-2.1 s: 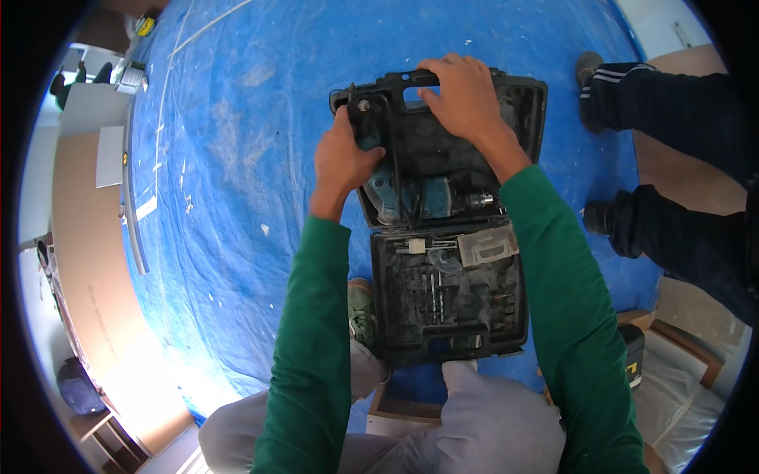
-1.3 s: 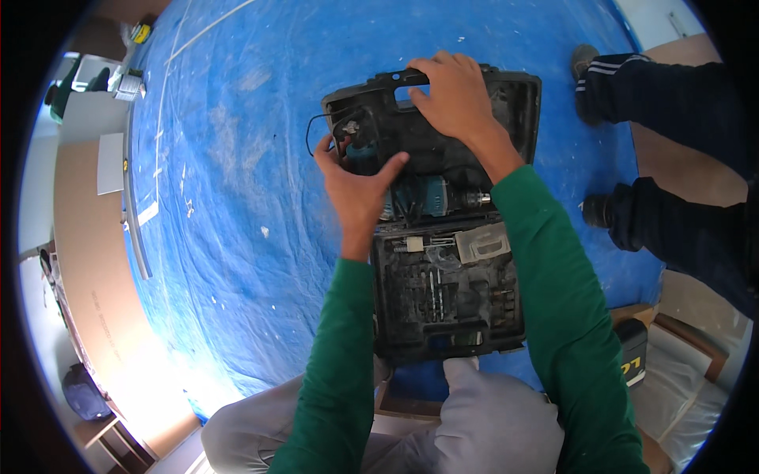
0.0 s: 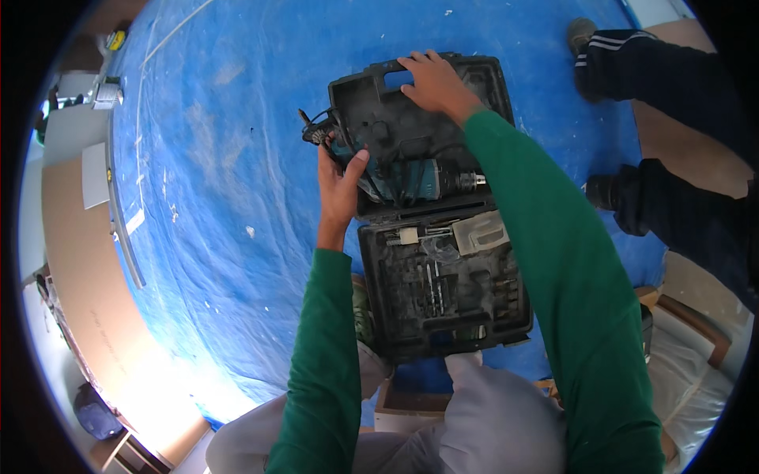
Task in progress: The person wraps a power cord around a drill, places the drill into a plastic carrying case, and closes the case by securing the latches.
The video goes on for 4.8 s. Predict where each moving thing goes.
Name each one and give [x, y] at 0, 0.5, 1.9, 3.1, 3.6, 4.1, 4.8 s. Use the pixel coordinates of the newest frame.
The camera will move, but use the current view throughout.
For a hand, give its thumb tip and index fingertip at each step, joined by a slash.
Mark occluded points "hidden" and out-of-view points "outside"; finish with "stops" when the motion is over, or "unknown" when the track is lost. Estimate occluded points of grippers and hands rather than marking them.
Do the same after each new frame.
black power cord: [379, 184] [359, 163] hidden [267, 417] [155, 152] [257, 379] [175, 252]
black plastic carrying case: [433, 213] [444, 235] stops
left hand: [362, 151]/[345, 129] [353, 175]/[329, 150] unknown
right hand: [400, 84]/[400, 59] [376, 197]/[389, 159] [446, 380]/[549, 190] outside/[250, 471] unknown

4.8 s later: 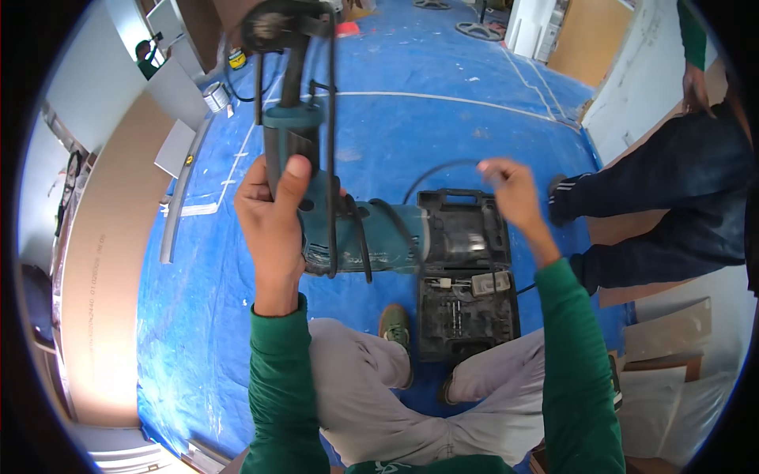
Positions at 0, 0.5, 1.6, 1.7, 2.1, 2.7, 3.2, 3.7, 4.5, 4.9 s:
teal corded power drill: [350, 235] [357, 219] [351, 249] [359, 249] [348, 241] [348, 252] [400, 292] [344, 246] [342, 237] [322, 237]
black power cord: [415, 190] [380, 187] [403, 201] [412, 206] [412, 212] [365, 232] [464, 234] [389, 201] [406, 199] [368, 199]
left hand: [301, 159]/[306, 161] [344, 165]/[322, 158] [326, 186]/[324, 175] [319, 176]/[324, 169] [307, 175]/[306, 168] [241, 199]/[284, 173] [386, 243]/[385, 220] [291, 185]/[301, 182] [265, 185]/[282, 180] [228, 188]/[266, 183]
right hand: [481, 172]/[479, 170] [486, 280]/[437, 274] [477, 199]/[475, 199] [455, 239]/[450, 233] [467, 296]/[425, 313] [444, 271]/[440, 266] [465, 264]/[463, 244] [513, 234]/[506, 244] [446, 342]/[447, 326] [430, 367]/[428, 359]

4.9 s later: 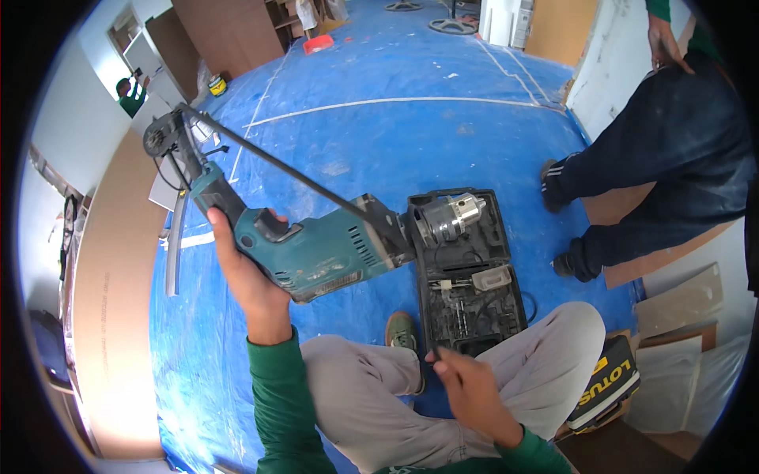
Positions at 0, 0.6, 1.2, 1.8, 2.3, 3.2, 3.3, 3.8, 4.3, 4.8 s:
teal corded power drill: [306, 251] [397, 305] [406, 276] [387, 268] [374, 262] [365, 250] [351, 248] [322, 233] [383, 231] [357, 227]
black power cord: [350, 207] [446, 231] [444, 211] [433, 182] [404, 209] [366, 296] [368, 300] [340, 289] [383, 297] [380, 258]
left hand: [210, 215]/[246, 205] [318, 226]/[354, 222] [395, 228]/[380, 221] [386, 223]/[365, 205] [360, 210]/[350, 193] [316, 203]/[313, 190] [298, 202]/[297, 191] [237, 170]/[237, 148] [313, 169]/[287, 139] [303, 167]/[268, 144]
right hand: [430, 371]/[429, 362] [409, 245]/[398, 220] [456, 203]/[422, 209] [403, 252]/[401, 216] [397, 253]/[401, 238] [429, 367]/[424, 360] [439, 368]/[436, 352] [467, 387]/[445, 364] [450, 321]/[498, 289] [386, 309]/[393, 292]

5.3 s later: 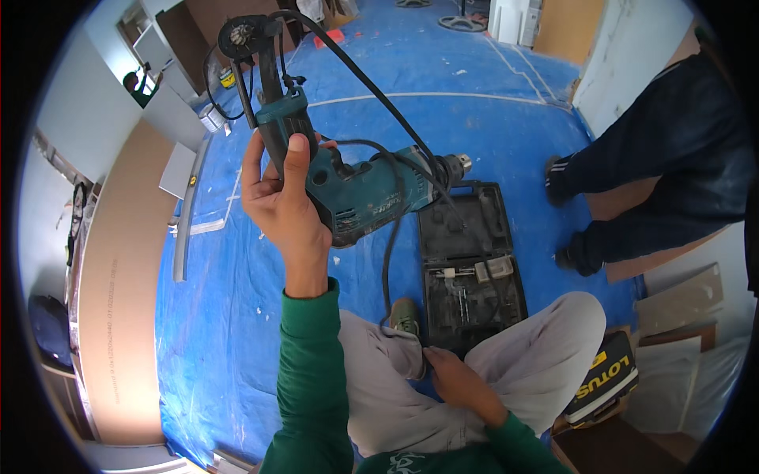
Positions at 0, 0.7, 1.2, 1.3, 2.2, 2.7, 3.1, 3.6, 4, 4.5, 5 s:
teal corded power drill: [356, 196] [346, 195] [349, 200] [352, 199] [347, 384] [358, 368] [366, 371] [383, 370] [387, 368] [395, 372] [398, 365]
black power cord: [391, 243] [436, 169] [425, 176] [420, 183] [403, 300] [386, 302] [379, 310] [361, 293] [347, 311] [380, 346] [372, 300]
left hand: [302, 138]/[273, 120] [297, 139]/[270, 124] [290, 144]/[268, 127] [294, 143]/[273, 125] [301, 329]/[312, 293] [309, 297]/[306, 280] [331, 329]/[340, 321] [352, 332]/[344, 325] [356, 333]/[345, 328] [362, 330]/[341, 315] [367, 330]/[357, 318]
right hand: [434, 373]/[425, 353] [448, 368]/[444, 353] [443, 242]/[455, 221] [425, 280]/[427, 268] [407, 315]/[405, 294] [381, 317]/[360, 262] [372, 323]/[377, 268] [393, 295]/[362, 249] [350, 286]/[335, 272] [430, 385]/[419, 377] [371, 274]/[388, 268]

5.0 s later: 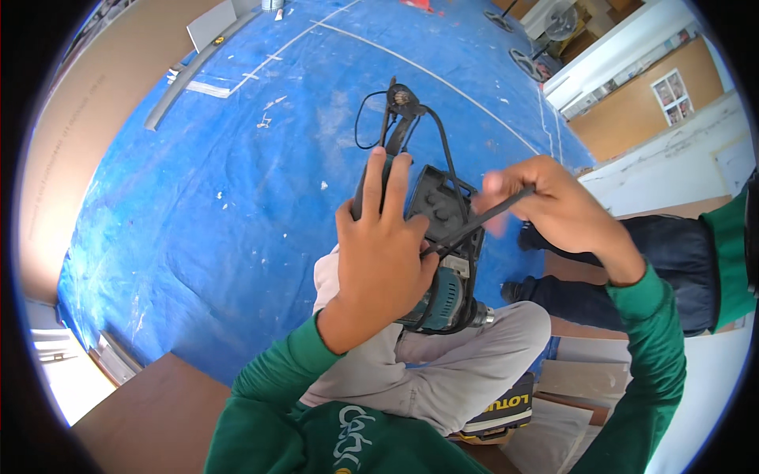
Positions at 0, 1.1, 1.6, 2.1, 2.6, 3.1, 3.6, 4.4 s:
teal corded power drill: [436, 296] [434, 287] [433, 290] [439, 293] [431, 283] [403, 279] [402, 279] [386, 288]
black power cord: [474, 223] [600, 246] [609, 304] [611, 359] hidden hidden [427, 364] [423, 320]
left hand: [419, 251]/[415, 236] [413, 245]/[406, 236] [419, 245]/[406, 238] [422, 245]/[413, 238] [411, 237]/[409, 223] [391, 238]/[388, 226] [410, 236]/[377, 239] [393, 247]/[369, 246]
right hand: [495, 200]/[505, 204] [740, 236]/[727, 217] unknown

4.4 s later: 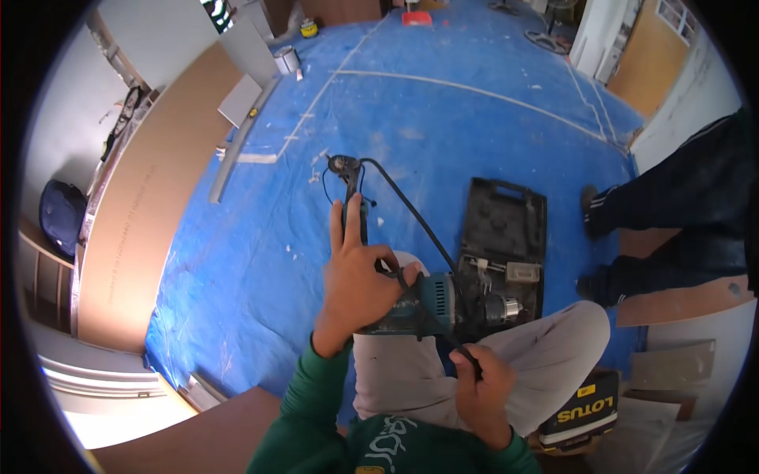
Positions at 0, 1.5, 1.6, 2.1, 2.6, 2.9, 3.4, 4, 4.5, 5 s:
teal corded power drill: [409, 306] [403, 298] [425, 280] [452, 283] [479, 285] [494, 286] [440, 271] [498, 232] [449, 200] [462, 215]
black power cord: [445, 332] hidden hidden hidden hidden hidden [411, 232] [547, 174] [419, 214] [420, 239]
left hand: [410, 269]/[390, 271] [370, 260]/[359, 238] [373, 256]/[353, 222] [374, 256]/[368, 213] [364, 270]/[382, 241] [359, 298]/[371, 257] [372, 291]/[387, 265] [475, 269]/[469, 245] [405, 249]/[444, 233] [395, 255]/[449, 242]
right hand: [451, 358]/[457, 351] [400, 340]/[393, 330] [410, 316]/[407, 304] [446, 296]/[446, 283] [454, 298]/[456, 285] [447, 296]/[452, 283] [435, 306]/[441, 292] [509, 313]/[531, 286] [505, 285]/[520, 279] [478, 296]/[481, 271]

